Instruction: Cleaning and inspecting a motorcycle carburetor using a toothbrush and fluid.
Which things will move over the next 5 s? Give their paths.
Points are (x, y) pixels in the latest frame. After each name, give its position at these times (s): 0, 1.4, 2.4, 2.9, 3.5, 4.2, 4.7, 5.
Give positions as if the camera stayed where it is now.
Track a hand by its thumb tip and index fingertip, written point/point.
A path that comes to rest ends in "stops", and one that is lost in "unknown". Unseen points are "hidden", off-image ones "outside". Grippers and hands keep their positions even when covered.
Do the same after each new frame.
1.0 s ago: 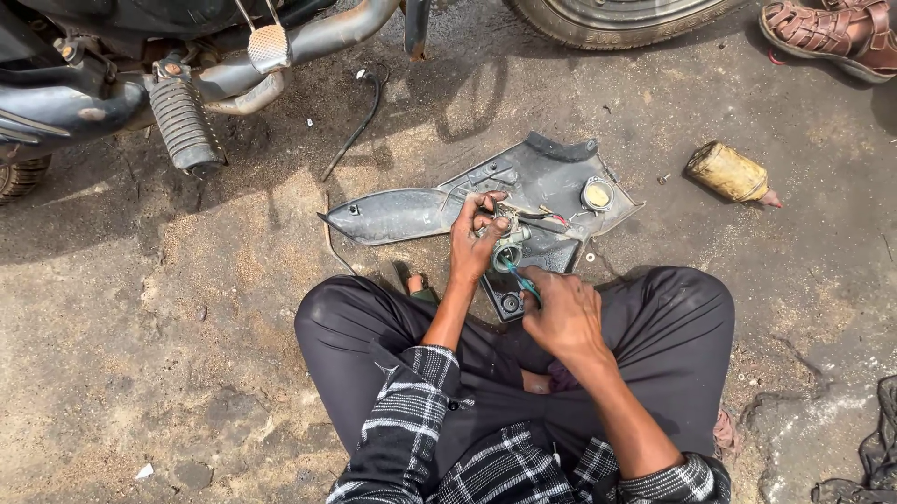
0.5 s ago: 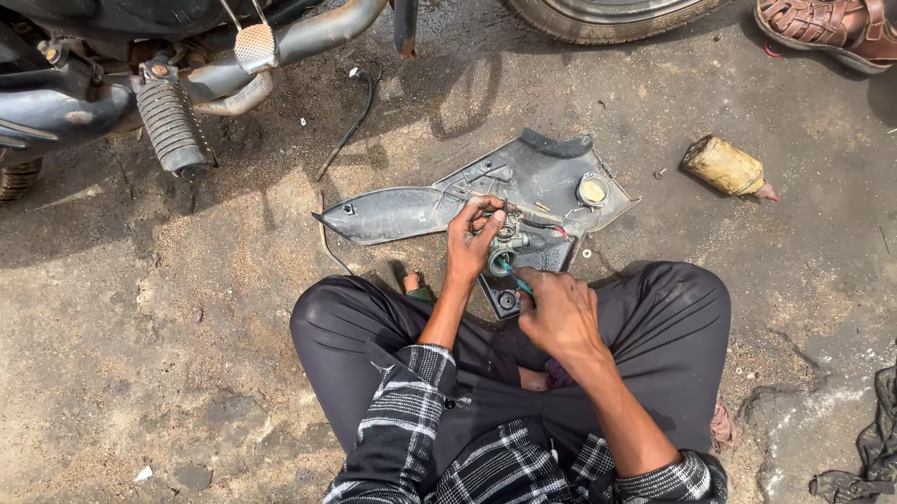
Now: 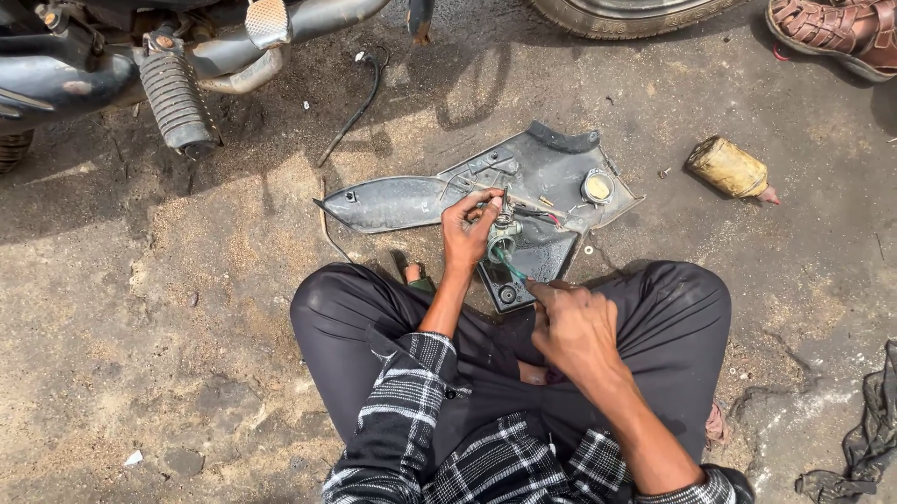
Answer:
silver metal carburetor: (502, 234) (480, 221) (476, 221) (486, 228) (479, 225) (463, 219) (475, 218) (481, 219)
teal toothbrush: (516, 273) (521, 282) (504, 259) (494, 268) (514, 271) (547, 271) (668, 165) (600, 159)
left hand: (494, 201)/(497, 193) (460, 189)/(461, 180) (456, 191)/(456, 181) (481, 199)/(483, 189) (463, 191)/(466, 183) (444, 189)/(445, 184) (451, 191)/(456, 185) (455, 194)/(461, 190)
right hand: (540, 311)/(527, 281) (550, 318)/(539, 287) (524, 294)/(507, 261) (501, 287)/(499, 264) (532, 303)/(534, 302) (555, 297)/(561, 293) (670, 191)/(670, 181) (598, 189)/(606, 181)

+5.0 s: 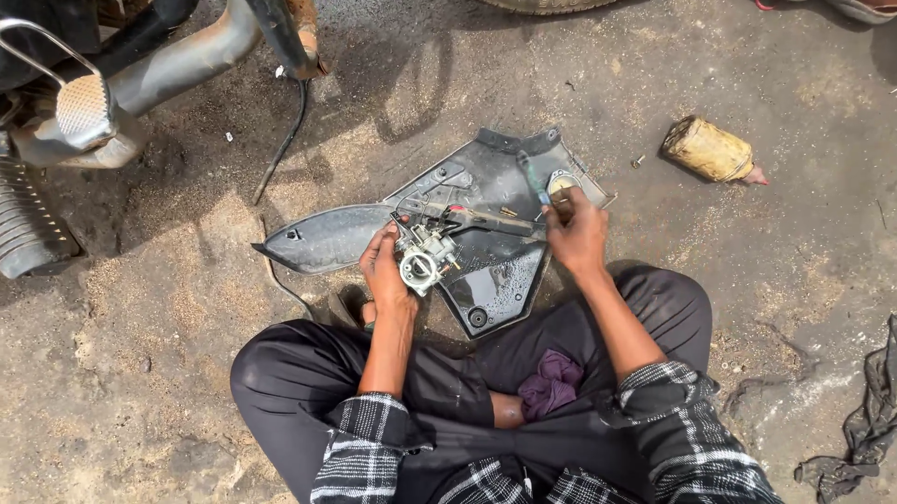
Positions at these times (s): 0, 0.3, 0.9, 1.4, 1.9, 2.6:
silver metal carburetor: (425, 256) (421, 257) (426, 261) (443, 272) (448, 270) (453, 275)
teal toothbrush: (540, 192) (504, 211) stops
yellow squeeze bottle with red nozzle: (711, 150) (711, 150) (714, 141) (572, 202) (553, 215) (545, 215)
left hand: (392, 232)/(399, 225) (390, 231)/(412, 223) (381, 231)/(427, 228) (408, 238)/(442, 235) (414, 233)/(450, 234) (423, 231)/(463, 239)
right hand: (552, 210)/(560, 200) (603, 191)/(602, 178) (713, 145)/(707, 144) (544, 245)/(562, 209) (478, 278)/(543, 214) (463, 278)/(526, 214)

